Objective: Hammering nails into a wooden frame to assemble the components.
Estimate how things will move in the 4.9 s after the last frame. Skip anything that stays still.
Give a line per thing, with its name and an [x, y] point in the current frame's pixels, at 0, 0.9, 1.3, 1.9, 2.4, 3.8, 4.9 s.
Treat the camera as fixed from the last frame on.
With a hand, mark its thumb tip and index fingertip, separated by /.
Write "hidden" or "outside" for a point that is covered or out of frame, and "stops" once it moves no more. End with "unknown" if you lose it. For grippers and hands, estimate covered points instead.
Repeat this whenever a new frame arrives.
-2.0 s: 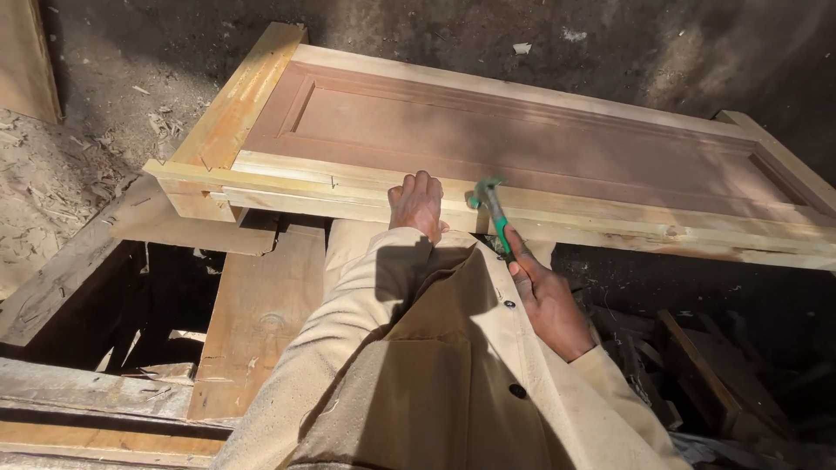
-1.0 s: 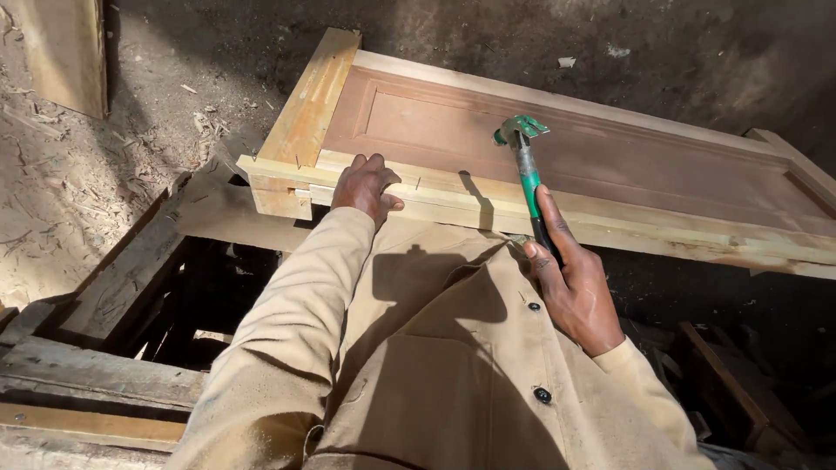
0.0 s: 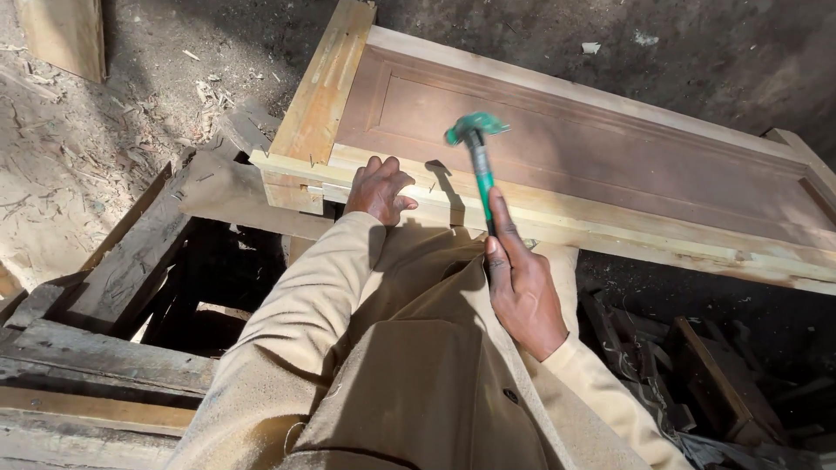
green claw hammer: [482, 174] [538, 148] [540, 131] [526, 191] [599, 173] [294, 87] [311, 109]
wooden frame with brown panel: [555, 151] [566, 160] [562, 153] [572, 153] [600, 158] [514, 113] [519, 125]
left hand: [415, 204]/[408, 190] [409, 213]/[405, 189] [407, 213]/[404, 176] [420, 187]/[420, 171] [432, 180]/[426, 164] [290, 136]/[298, 144] [269, 137]/[262, 142]
right hand: [505, 242]/[498, 191] [533, 233]/[535, 183] [534, 227]/[537, 168] [534, 251]/[545, 197] [600, 218]/[605, 180] [313, 147]/[314, 114] [325, 153]/[334, 113]

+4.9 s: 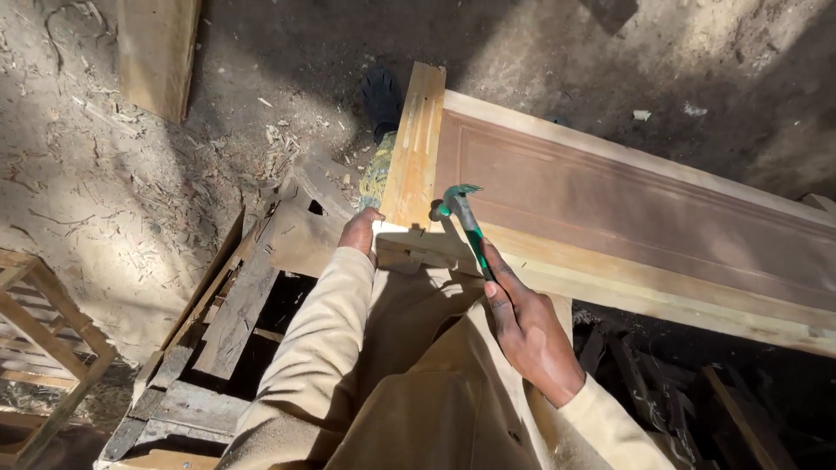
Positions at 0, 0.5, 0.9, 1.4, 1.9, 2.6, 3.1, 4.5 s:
green claw hammer: [472, 231] [461, 238] [462, 231] [477, 214] [468, 230] [401, 220] [432, 188] [402, 233]
left hand: [378, 208]/[371, 213] [384, 211]/[382, 205] [386, 213]/[383, 205] [399, 217]/[399, 214] [401, 236]/[395, 214] [401, 205]/[406, 204] [397, 202]/[401, 204] [322, 199]/[342, 198]
right hand: [490, 277]/[486, 231] [485, 286]/[469, 276] [497, 277]/[483, 237] [510, 284]/[513, 242] [489, 282]/[474, 241] [431, 276]/[413, 240] [428, 266]/[409, 257] [433, 287]/[417, 244]

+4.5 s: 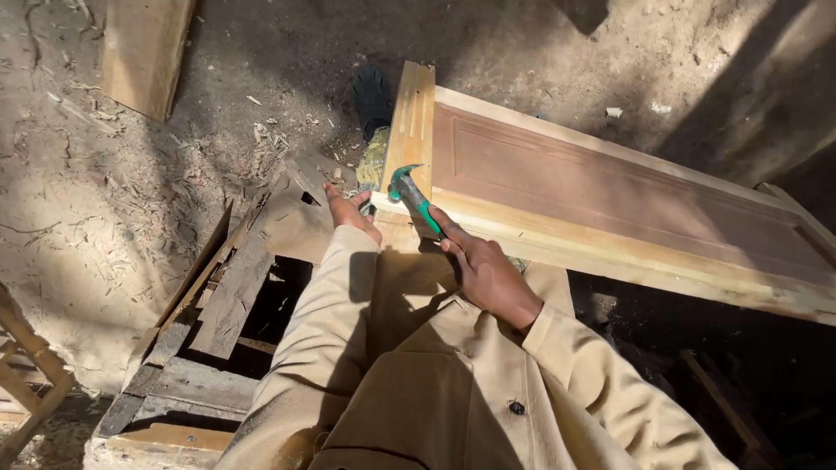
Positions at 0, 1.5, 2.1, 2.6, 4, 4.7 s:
green claw hammer: [418, 204] [540, 291] [547, 280] [538, 295] [539, 288] [547, 292]
wooden frame with brown panel: [598, 204] [655, 236] [656, 233] [664, 238] stops
left hand: [324, 197]/[341, 199] [494, 282]/[510, 236] [502, 265]/[513, 232] [498, 287]/[518, 239] [498, 275]/[510, 241] [498, 270]/[504, 244]
right hand: [449, 254]/[431, 216] [564, 330]/[556, 300] [566, 323]/[563, 293] [576, 337]/[561, 305] [554, 325]/[554, 298] [572, 326]/[562, 304]

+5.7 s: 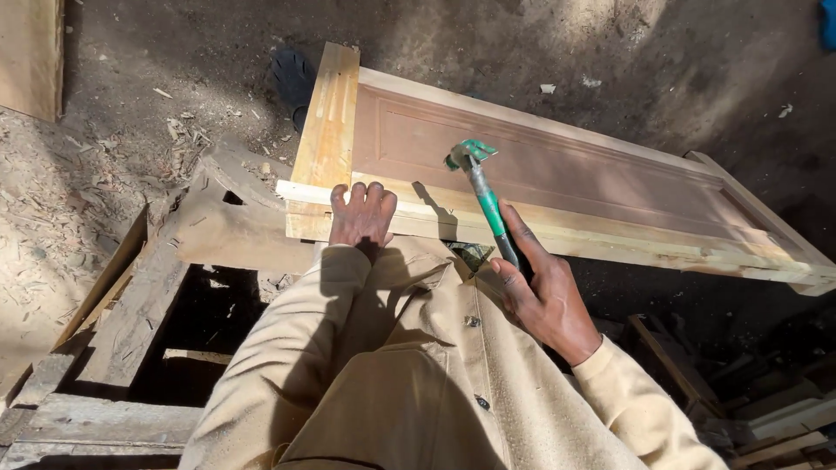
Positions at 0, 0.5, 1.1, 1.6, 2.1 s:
green claw hammer: [485, 196] [503, 198] [510, 211] [584, 159] [495, 240]
wooden frame with brown panel: [542, 180] [545, 178] [551, 186] [555, 167] [560, 192]
left hand: [385, 237]/[382, 206] [380, 213]/[381, 201] [379, 215]/[382, 202] [379, 236]/[379, 202] [372, 219]/[373, 197]
right hand: [497, 265]/[499, 206] [514, 262]/[512, 213] [521, 258]/[516, 211] [559, 249]/[569, 199] [518, 269]/[505, 231]

